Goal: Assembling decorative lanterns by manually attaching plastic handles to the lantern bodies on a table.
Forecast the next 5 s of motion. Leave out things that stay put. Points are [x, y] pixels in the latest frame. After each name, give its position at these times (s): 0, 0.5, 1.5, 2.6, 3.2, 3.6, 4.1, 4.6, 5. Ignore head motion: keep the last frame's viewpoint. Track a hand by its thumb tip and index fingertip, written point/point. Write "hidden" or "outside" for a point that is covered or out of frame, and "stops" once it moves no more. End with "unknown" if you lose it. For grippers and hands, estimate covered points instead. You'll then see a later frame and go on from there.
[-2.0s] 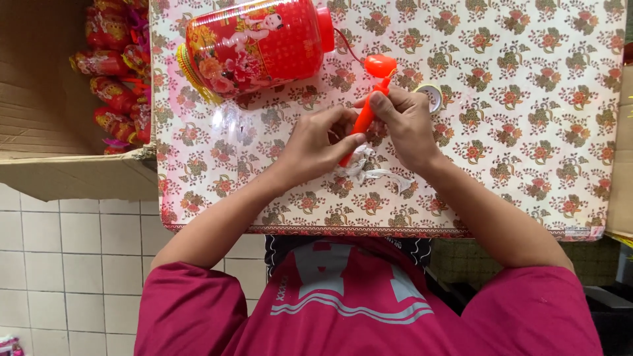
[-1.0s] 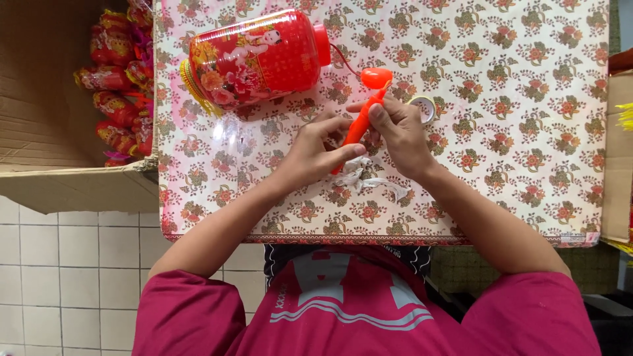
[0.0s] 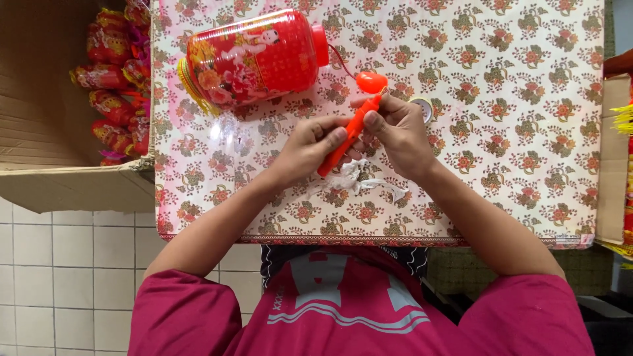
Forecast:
orange plastic handle tube: [344, 141] [342, 137] [333, 142] [330, 134] [320, 126] [321, 123] [340, 129] [327, 93] [335, 130]
orange handle cap with heart ornament: [373, 102] [365, 102] [367, 106] [376, 122] [377, 131] stops
blue and white battery: hidden hidden hidden [349, 127] [404, 83] [416, 113] [417, 104] stops
blue and white battery: hidden hidden hidden hidden hidden hidden hidden [384, 90] [420, 109]
left hand: [347, 130]/[361, 123] [352, 134]/[357, 127] [336, 122]/[350, 123] [346, 133]/[353, 128] [333, 122]/[340, 125] [335, 120]/[343, 123] [360, 135]/[361, 118] [344, 92]/[347, 79] [351, 130]/[358, 110]
right hand: [363, 113]/[355, 104] [363, 112]/[360, 99] [369, 113]/[357, 93] [358, 123]/[368, 97] [415, 79]/[417, 74] [413, 118]/[414, 112] [377, 123]/[362, 107] [402, 90]/[391, 80] [419, 93]/[424, 93]

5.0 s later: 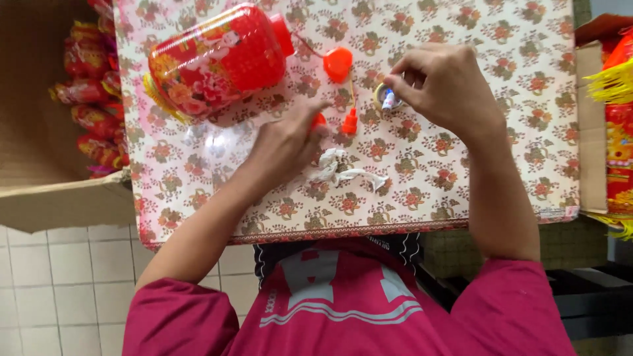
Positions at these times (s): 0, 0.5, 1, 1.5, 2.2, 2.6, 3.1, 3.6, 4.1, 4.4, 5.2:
orange plastic handle tube: [309, 127] [315, 132] [294, 120] [304, 131] [304, 143] [304, 142] [312, 135] [309, 137] [304, 155] [310, 141] [315, 132]
orange handle cap with heart ornament: [350, 122] [350, 122] [345, 125] [329, 124] [320, 135] [326, 134] [330, 129] [328, 130] [325, 142] [330, 132] [338, 121]
left hand: [325, 125]/[330, 104] [340, 139]/[335, 103] [308, 121]/[306, 116] [320, 136]/[317, 115] [310, 139]/[313, 144] [317, 143]/[311, 141] [322, 141]/[312, 134] [329, 147]/[317, 130] [316, 139]/[320, 158] [330, 150]/[323, 134] [307, 129]/[312, 132]
right hand: [390, 81]/[394, 81] [383, 111]/[389, 110] [352, 134]/[344, 124] [336, 131]/[336, 120] [330, 136]/[331, 139] [325, 145]/[330, 128] [326, 139]/[331, 128] [325, 140]/[326, 127] [324, 148]/[324, 149] [327, 144]/[329, 130] [336, 135]/[344, 124]

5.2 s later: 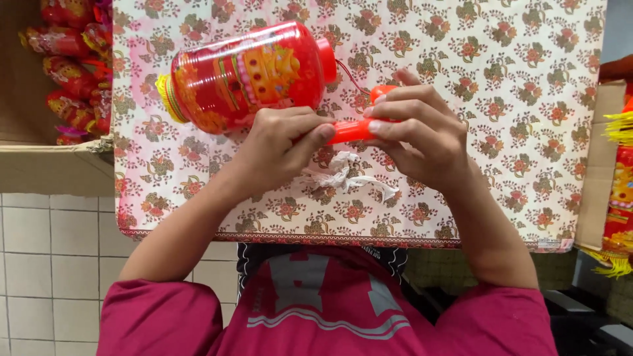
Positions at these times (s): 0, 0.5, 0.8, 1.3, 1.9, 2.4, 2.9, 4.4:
large red lantern with yellow fringe: [247, 78] [247, 78] [247, 78] [261, 81] [272, 87] [253, 64] [250, 82] hidden
orange plastic handle tube: [338, 133] [331, 133] [334, 128] [341, 128] [340, 135] [310, 125] [292, 116] hidden
orange handle cap with heart ornament: [374, 128] [370, 128] [377, 117] [382, 116] [375, 126] [350, 118] [327, 90] hidden
left hand: [332, 129]/[334, 132] [343, 146]/[341, 123] [326, 119]/[324, 139] [339, 137]/[332, 131] [349, 142]/[339, 122] [280, 141]/[262, 27] [288, 121]/[219, 22] unknown
right hand: [360, 140]/[373, 130] [371, 126]/[369, 116] [367, 131]/[376, 110] [356, 126]/[364, 103] [345, 119]/[335, 105] [332, 129]/[325, 104] [317, 96]/[322, 95] unknown

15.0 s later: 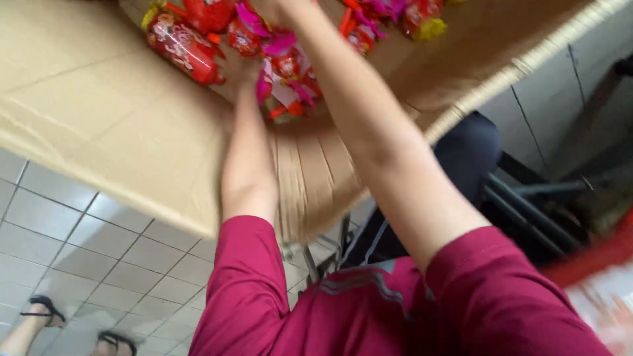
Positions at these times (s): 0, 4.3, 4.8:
left hand: [265, 50]/[216, 31] outside outside

